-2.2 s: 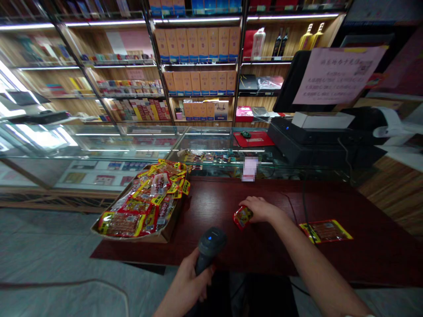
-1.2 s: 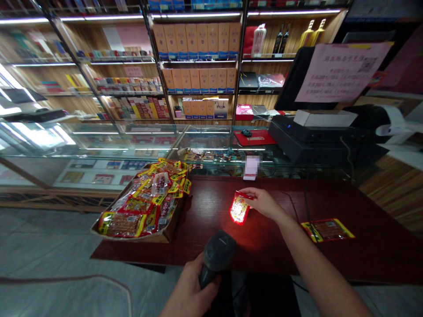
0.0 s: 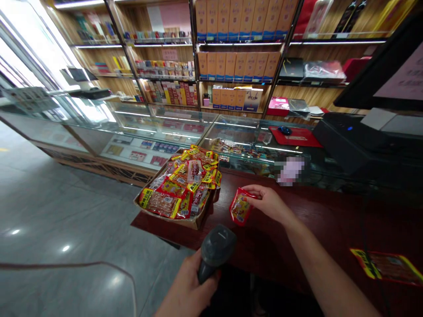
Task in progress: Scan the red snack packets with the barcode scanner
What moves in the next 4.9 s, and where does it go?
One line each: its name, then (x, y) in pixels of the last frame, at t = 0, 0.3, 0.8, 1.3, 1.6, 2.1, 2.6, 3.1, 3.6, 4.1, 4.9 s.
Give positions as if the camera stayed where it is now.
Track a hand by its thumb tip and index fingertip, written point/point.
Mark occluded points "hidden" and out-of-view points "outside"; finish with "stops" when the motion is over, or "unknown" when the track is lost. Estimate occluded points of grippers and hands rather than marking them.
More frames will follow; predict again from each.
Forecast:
black handheld barcode scanner: (216, 247) (223, 253) (220, 249) (237, 250) (249, 251) (246, 248) (257, 252) (263, 250) (267, 248) (225, 242) (211, 243)
small red snack packet: (241, 207) (214, 203) (193, 202) stops
long yellow-edged snack packet: (390, 267) (390, 267) (390, 267) (390, 265) (320, 236) (280, 224) (279, 222) (274, 219) (273, 220) (223, 186) (183, 203)
left hand: (213, 283)/(219, 273) (223, 281)/(227, 269) (224, 275)/(221, 268) unknown
right hand: (244, 199)/(243, 191) (226, 199)/(229, 198) (207, 201)/(206, 190) (339, 241)/(364, 243) (304, 242)/(313, 231) (298, 234)/(297, 211) (292, 233)/(295, 216) (290, 231)/(292, 224) (291, 233)/(293, 226) (233, 194)/(236, 183) (201, 205)/(206, 185)

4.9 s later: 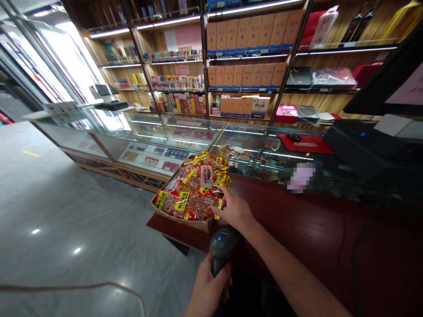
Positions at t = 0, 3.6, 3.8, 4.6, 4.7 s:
black handheld barcode scanner: (223, 244) hidden (381, 300) (355, 288) (351, 285)
long yellow-edged snack packet: (196, 204) (270, 215) (267, 215) (263, 212) (263, 213)
left hand: (231, 266)/(228, 261) (268, 218)/(265, 216) (260, 216)/(258, 213) (256, 215)/(255, 214) (256, 215)/(255, 214)

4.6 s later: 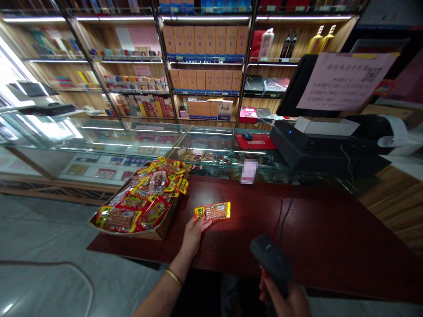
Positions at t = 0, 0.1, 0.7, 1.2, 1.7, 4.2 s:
black handheld barcode scanner: (271, 260) (268, 259) (265, 254) (264, 252) (254, 240) (256, 263)
small red snack packet: (154, 213) (154, 213) (154, 213) (154, 213) (154, 213) (204, 213)
long yellow-edged snack packet: (213, 211) (213, 212) (213, 212) (214, 213) (215, 214) (289, 227)
right hand: (264, 271)/(261, 285) (262, 271)/(261, 288) (260, 266)/(260, 284) (258, 263)/(259, 282) (248, 249)/(249, 262) (251, 278)/(250, 289)

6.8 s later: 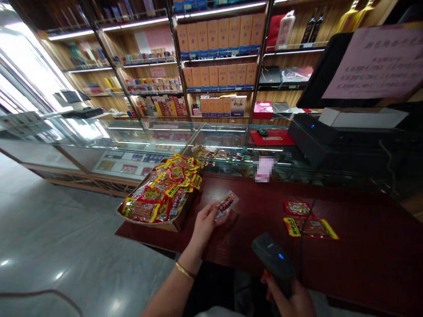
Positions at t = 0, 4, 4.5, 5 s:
black handheld barcode scanner: (274, 258) (259, 264) (256, 262) (254, 261)
small clear snack packet: (225, 206) (283, 215) stops
small red snack packet: (152, 195) (225, 207) (227, 209) (230, 212)
right hand: (266, 273)/(265, 284) (253, 276)/(254, 286) unknown

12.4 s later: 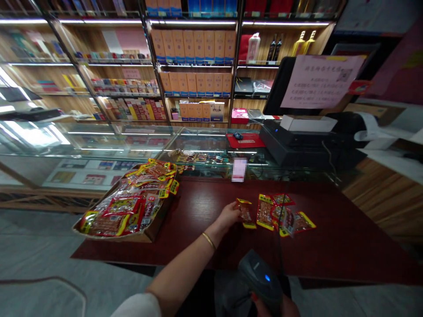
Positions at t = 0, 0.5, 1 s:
yellow-edged red snack packet: (246, 213) (260, 206) (270, 208)
left hand: (246, 205)/(246, 203) (271, 233)/(275, 218) (178, 196)/(182, 186)

